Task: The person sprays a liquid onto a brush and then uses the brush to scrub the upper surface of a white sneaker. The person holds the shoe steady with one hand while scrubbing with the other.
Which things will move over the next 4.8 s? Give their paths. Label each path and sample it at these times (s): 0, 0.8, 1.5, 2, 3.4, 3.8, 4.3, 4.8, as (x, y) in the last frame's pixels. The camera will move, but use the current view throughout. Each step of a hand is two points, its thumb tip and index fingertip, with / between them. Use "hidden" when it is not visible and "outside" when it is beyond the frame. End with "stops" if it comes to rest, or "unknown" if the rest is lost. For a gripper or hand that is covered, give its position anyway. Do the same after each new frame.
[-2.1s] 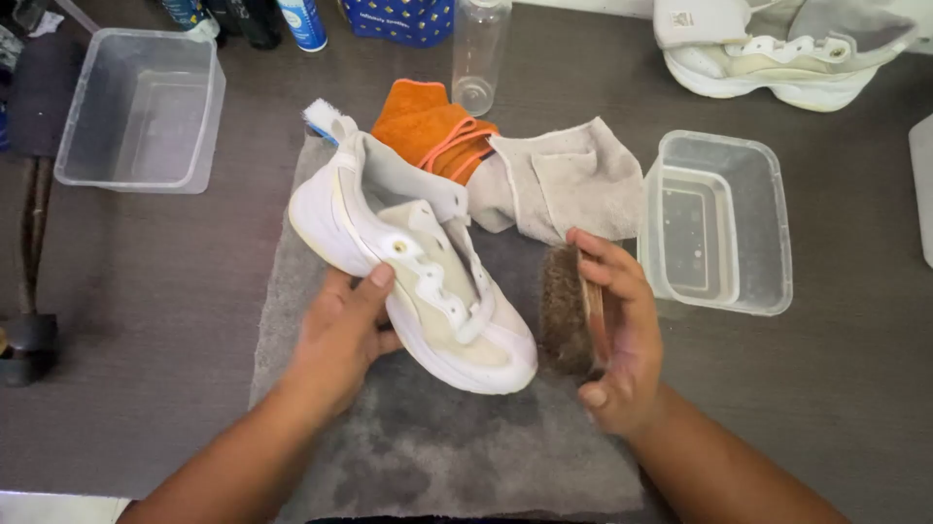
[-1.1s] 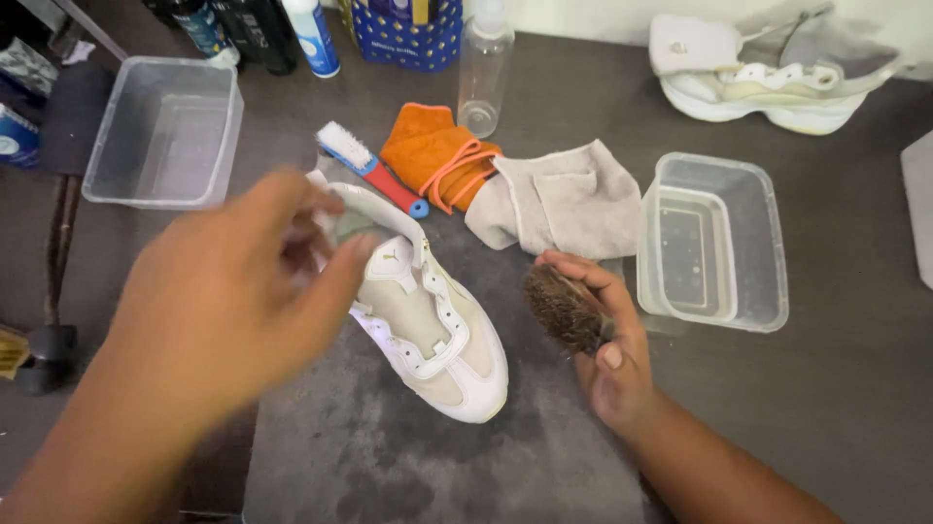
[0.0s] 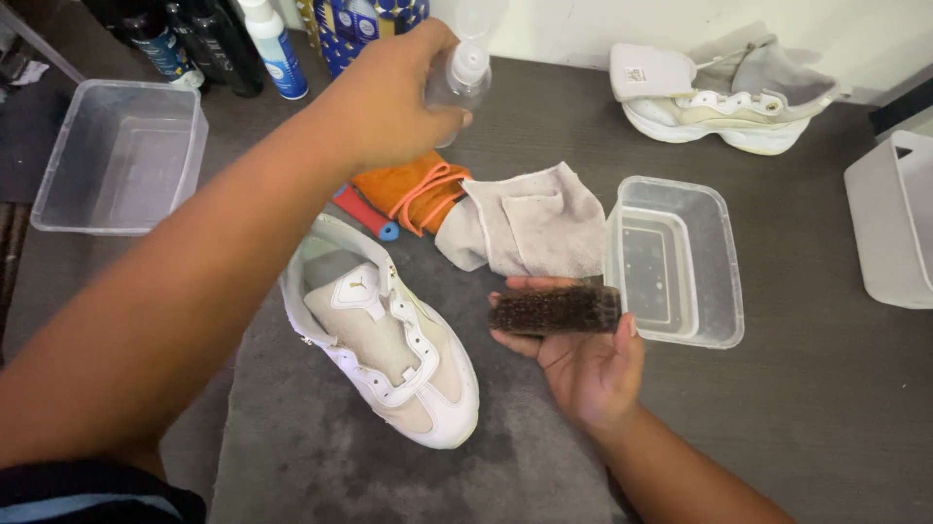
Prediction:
clear flip-cap bottle: (456, 93) (498, 233) (506, 229) (495, 217) (503, 212) (503, 210) (502, 212) (495, 210)
left hand: (460, 117)/(456, 69) (492, 254)/(523, 214) (491, 251)/(533, 232) (499, 243)/(535, 242) (514, 229)/(539, 263) (510, 228)/(538, 270) (515, 231)/(541, 271) (508, 229)/(529, 268)
right hand: (630, 318)/(534, 282) (630, 328)/(520, 296) (630, 326)/(547, 266) (631, 326)/(562, 260) (629, 323)/(561, 262) (632, 323)/(552, 265) (631, 325)/(564, 262) (635, 322)/(555, 265)

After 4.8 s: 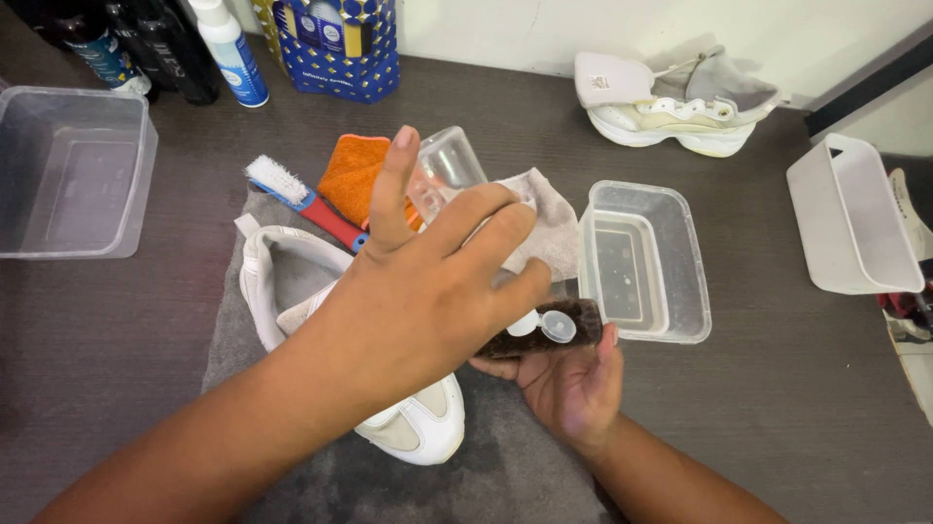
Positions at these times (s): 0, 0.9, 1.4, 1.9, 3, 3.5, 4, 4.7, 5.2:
white and beige sneaker: (353, 348) (353, 348) (353, 348) (353, 348) (353, 348) (357, 353) (370, 354) (373, 360) (365, 340)
wooden brush with dark bristles: (536, 330) (532, 335) (527, 337) (531, 336) (518, 341) (516, 342) (521, 339) (539, 312) (537, 322)
clear flip-cap bottle: (478, 221) (464, 124) (461, 104) (463, 112) stops
left hand: (493, 240)/(515, 278) (483, 145)/(465, 92) (468, 123)/(455, 71) (467, 130)/(450, 76) (275, 341)/(271, 250) (301, 343)/(287, 240) (292, 334)/(247, 208) (277, 313)/(308, 218) (269, 283)/(320, 240)
right hand: (615, 325)/(534, 271) (608, 334)/(504, 310) (598, 334)/(506, 311) (602, 330)/(506, 308) (598, 332)/(488, 311) (595, 335)/(486, 316) (601, 331)/(492, 311) (570, 311)/(498, 301) (565, 338)/(518, 330)

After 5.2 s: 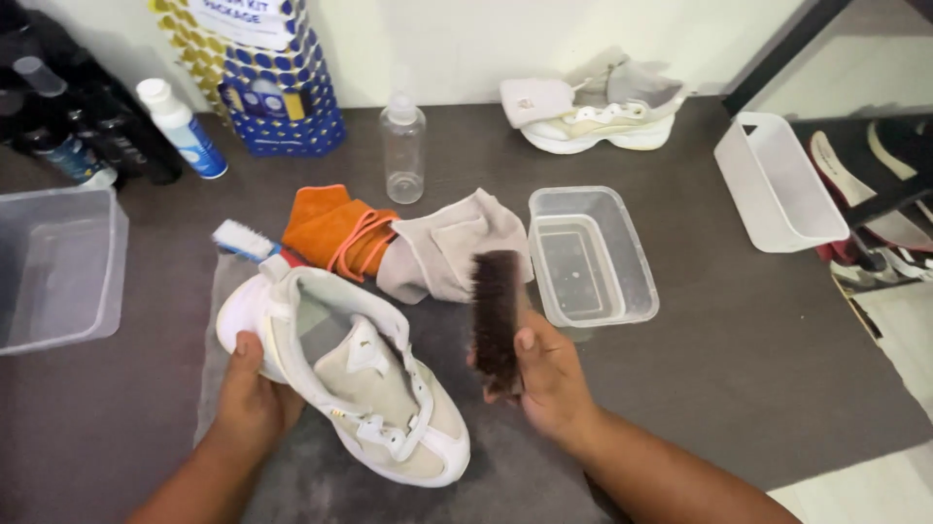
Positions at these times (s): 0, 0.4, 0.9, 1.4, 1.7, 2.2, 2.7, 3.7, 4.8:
wooden brush with dark bristles: (499, 323) (625, 267) (596, 234) (576, 243) (573, 246) (572, 248) (590, 234) (611, 231) (612, 233)
right hand: (523, 332)/(486, 335) (657, 292)/(618, 258) (599, 255)/(607, 209) (583, 263)/(586, 230) (582, 266)/(582, 236) (579, 267)/(580, 241) (594, 260)/(608, 216) (607, 264)/(645, 217) (608, 266)/(645, 222)

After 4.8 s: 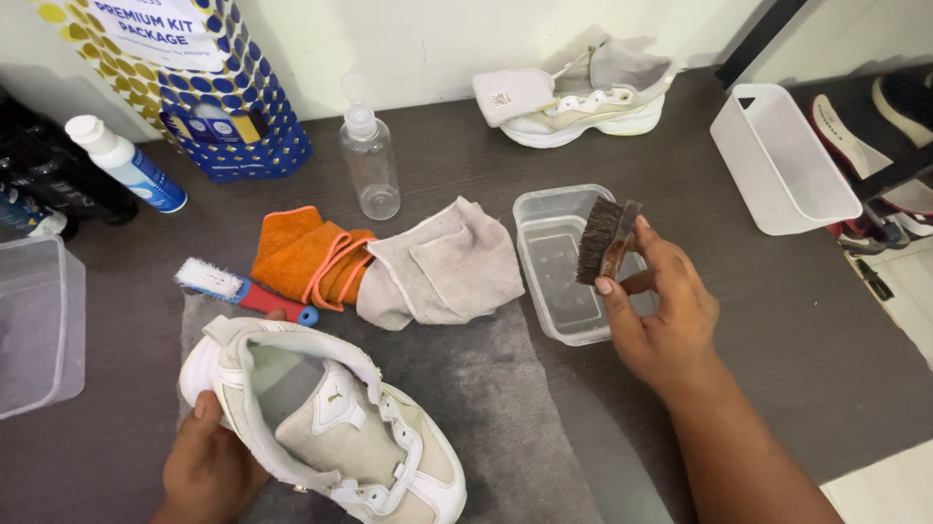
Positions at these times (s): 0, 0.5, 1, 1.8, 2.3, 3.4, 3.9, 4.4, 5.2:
wooden brush with dark bristles: (606, 243) (605, 244) (606, 246) (600, 246) (599, 247) (599, 247) (614, 245) (633, 241) (620, 239)
right hand: (604, 279)/(642, 229) (603, 280)/(642, 232) (602, 280)/(637, 234) (601, 280)/(633, 234) (599, 279)/(632, 233) (597, 281)/(630, 235) (611, 285)/(676, 236) (626, 281)/(699, 252) (618, 281)/(721, 228)

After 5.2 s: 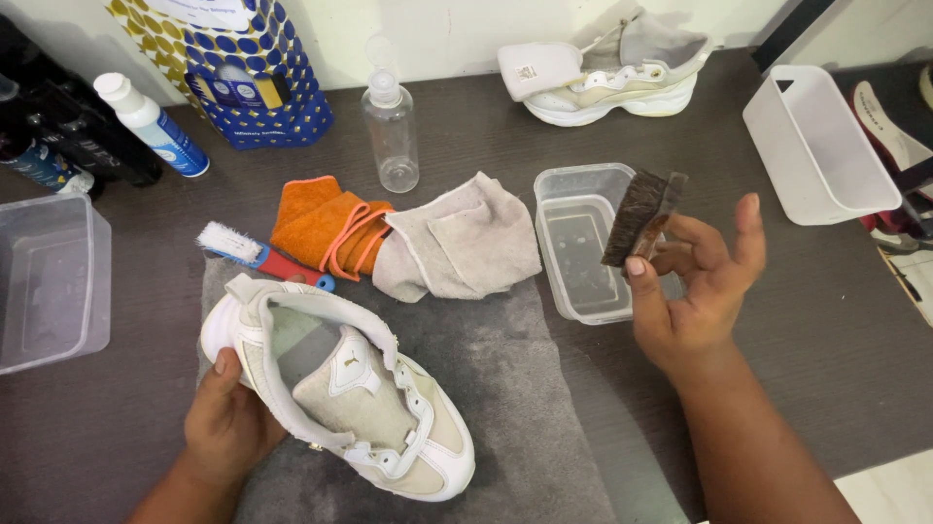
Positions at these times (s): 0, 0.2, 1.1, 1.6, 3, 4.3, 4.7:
right hand: (639, 262)/(752, 209) (639, 259)/(755, 205) (632, 257)/(719, 196) (631, 256)/(715, 198) stops

